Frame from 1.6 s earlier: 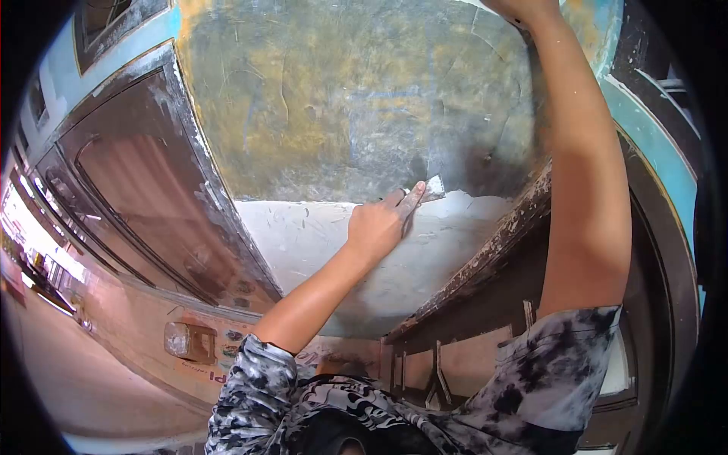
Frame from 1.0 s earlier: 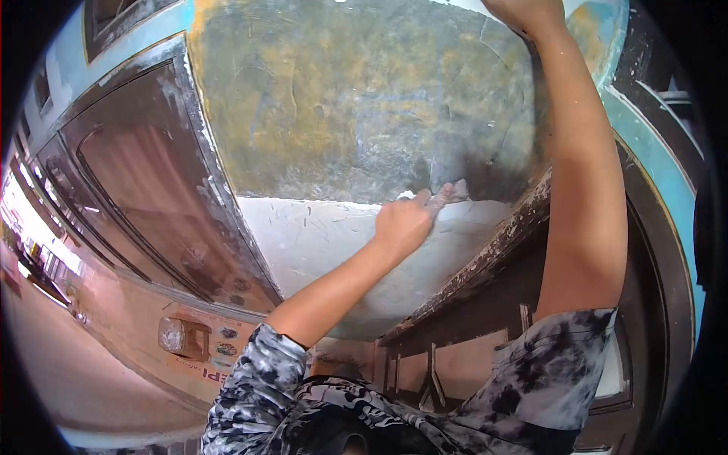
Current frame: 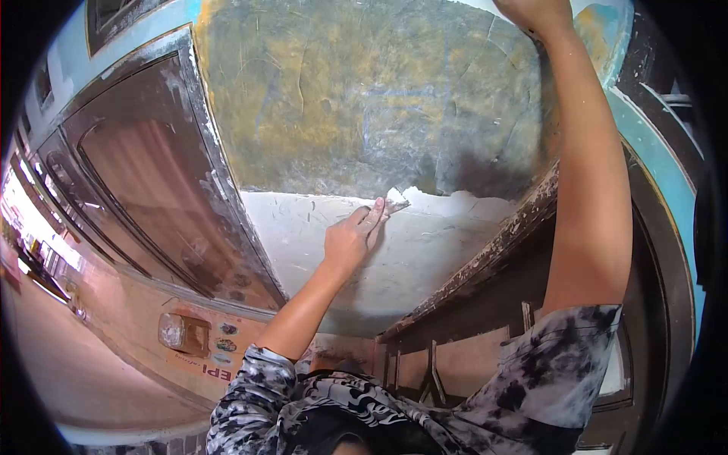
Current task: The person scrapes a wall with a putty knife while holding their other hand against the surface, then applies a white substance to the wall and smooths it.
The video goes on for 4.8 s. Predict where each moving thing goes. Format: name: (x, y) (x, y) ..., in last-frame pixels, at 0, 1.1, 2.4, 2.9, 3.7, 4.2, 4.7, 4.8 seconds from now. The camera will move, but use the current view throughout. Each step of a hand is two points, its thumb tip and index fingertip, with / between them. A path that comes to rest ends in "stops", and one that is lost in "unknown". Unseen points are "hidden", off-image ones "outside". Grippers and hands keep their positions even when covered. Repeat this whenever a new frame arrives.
putty knife with yellow handle: (389, 206) (394, 206) (399, 193) (410, 194) (439, 201) (447, 203) (455, 204) (447, 204)
left hand: (380, 220)/(383, 194) (387, 223)/(389, 197) (369, 209)/(400, 189) (382, 209)/(414, 190) (421, 209)/(447, 195) unknown

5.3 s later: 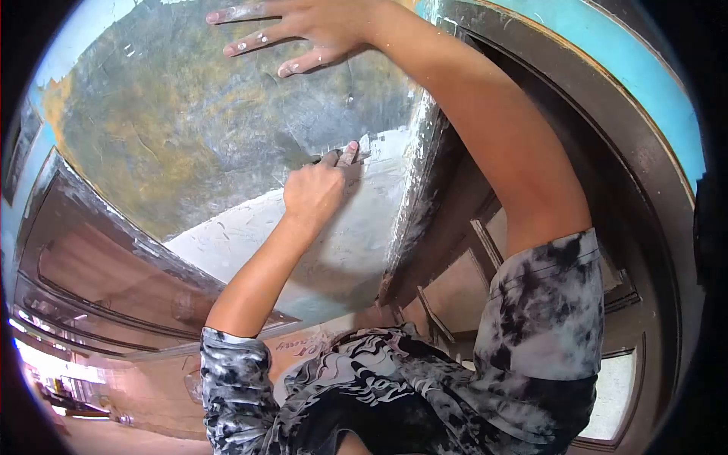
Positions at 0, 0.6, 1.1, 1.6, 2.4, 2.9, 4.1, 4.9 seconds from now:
putty knife with yellow handle: (346, 154) (347, 149) (364, 149) (360, 151) (376, 147) (383, 144) (234, 174) (394, 168)
left hand: (335, 172)/(358, 143) (335, 166)/(354, 139) (354, 165)/(373, 135) (353, 164)/(371, 137) (368, 163)/(369, 155) (369, 161)/(374, 151) (242, 180)/(241, 184) (181, 147)/(173, 125)
right hand: (284, 72)/(230, 55) (279, 73)/(227, 55) (275, 69)/(222, 57) (273, 68)/(223, 56) (271, 70)/(223, 57) (269, 68)/(221, 56) (294, 88)/(293, 54) (397, 188)/(398, 162)

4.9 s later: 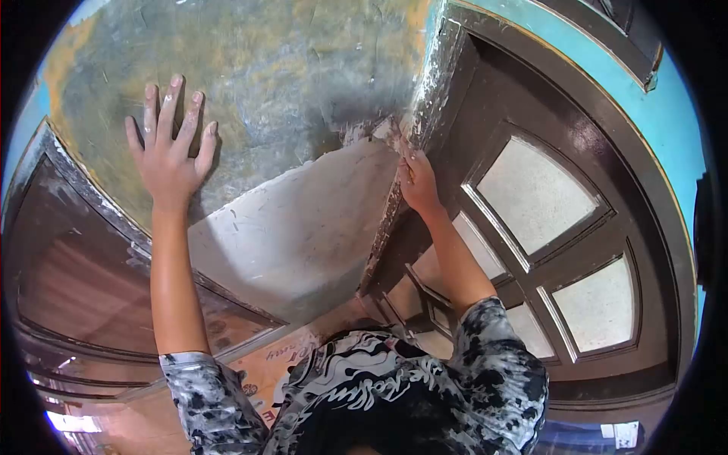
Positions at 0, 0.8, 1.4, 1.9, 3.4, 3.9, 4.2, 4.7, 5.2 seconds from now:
putty knife with yellow handle: (398, 144) (395, 150) (392, 158) (387, 155) outside outside outside outside (408, 1)
left hand: (205, 121)/(202, 94) (241, 40)/(255, 6) (305, 32)/(331, 29) (311, 41)/(337, 6) outside outside unknown
right hand: (402, 162)/(402, 138) (399, 162)/(399, 141) (392, 174)/(393, 156) (382, 171)/(387, 150) (404, 9)/outside (403, 7)/outside (402, 9)/outside (406, 12)/outside (407, 13)/outside

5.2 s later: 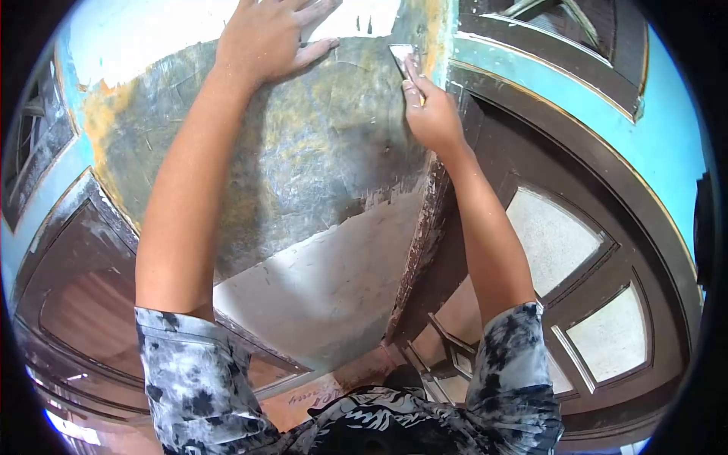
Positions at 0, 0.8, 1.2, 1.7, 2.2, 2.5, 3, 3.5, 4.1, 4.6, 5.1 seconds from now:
putty knife with yellow handle: (409, 72) (407, 57) (408, 46) (410, 43) (409, 37) (409, 33) (408, 29) (408, 20) outside outside (398, 86)
left hand: (327, 42)/outside (332, 30)/outside (329, 27)/outside (320, 24)/outside (321, 24)/outside (319, 13)/outside (308, 11)/outside (307, 9)/outside (302, 9)/outside (297, 10)/outside (295, 16)/outside
right hand: (408, 85)/(407, 61) (402, 70)/(402, 60) (408, 64)/(405, 51) (406, 60)/(403, 44) (405, 52)/(403, 52) (405, 48)/(399, 46) (402, 34)/(397, 33) (403, 13)/(391, 20) outside outside (393, 86)/(399, 52)

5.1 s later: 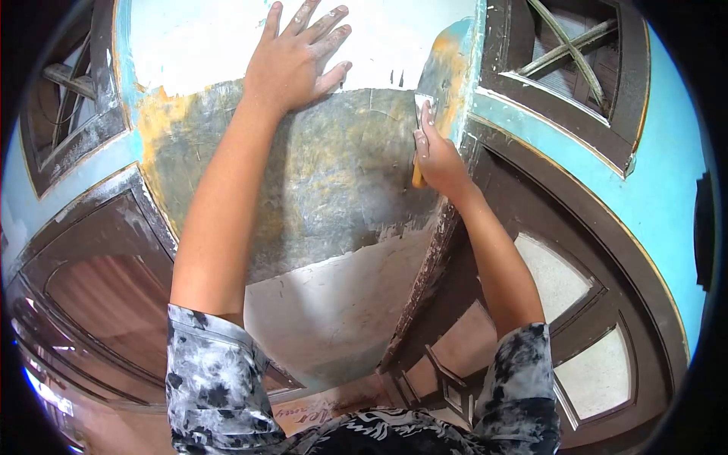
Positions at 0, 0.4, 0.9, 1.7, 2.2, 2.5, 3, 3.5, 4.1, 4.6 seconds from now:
putty knife with yellow handle: (422, 134) (425, 115) (435, 81) (416, 137) (417, 126) (420, 112) (427, 90) (441, 55) (449, 21) (429, 93)
right hand: (418, 134)/(426, 102) (419, 111)/(430, 81) (434, 63)/(447, 47) (413, 130)/(421, 103) (414, 117)/(423, 92) (418, 100)/(427, 78) (425, 76)/(436, 59) (445, 39)/(445, 39) (454, 21)/(444, 21) (427, 75)/(445, 52)

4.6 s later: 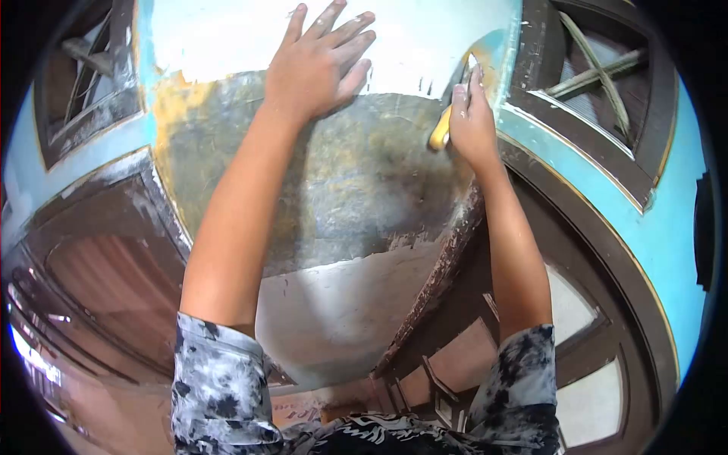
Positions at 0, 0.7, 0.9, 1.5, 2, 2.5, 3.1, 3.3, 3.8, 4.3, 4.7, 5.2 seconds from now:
putty knife with yellow handle: (456, 105) (211, 157) (158, 150) (158, 117) (158, 101) (160, 101) (163, 101) (163, 94) (164, 96) (163, 92) stops
left hand: (369, 61)/(367, 34) (204, 128)/(211, 121) (169, 152)/(151, 132) (163, 140)/(167, 98) (158, 126)/(167, 87) (155, 128)/(165, 88) (163, 134)/(170, 89) (161, 128)/(172, 84) (164, 128)/(172, 87) (159, 128)/(170, 86) (154, 127)/(163, 88) (153, 125)/(163, 86)
right hand: (457, 86)/(476, 64) (237, 168)/(222, 134) (209, 94)/(207, 75) (228, 35)/(214, 4) (227, 33)/(217, 4) (228, 31)/(220, 4) (228, 34)/(221, 8) (228, 33)/(224, 7) (230, 33)/(223, 9) (230, 33)/(226, 7) stops

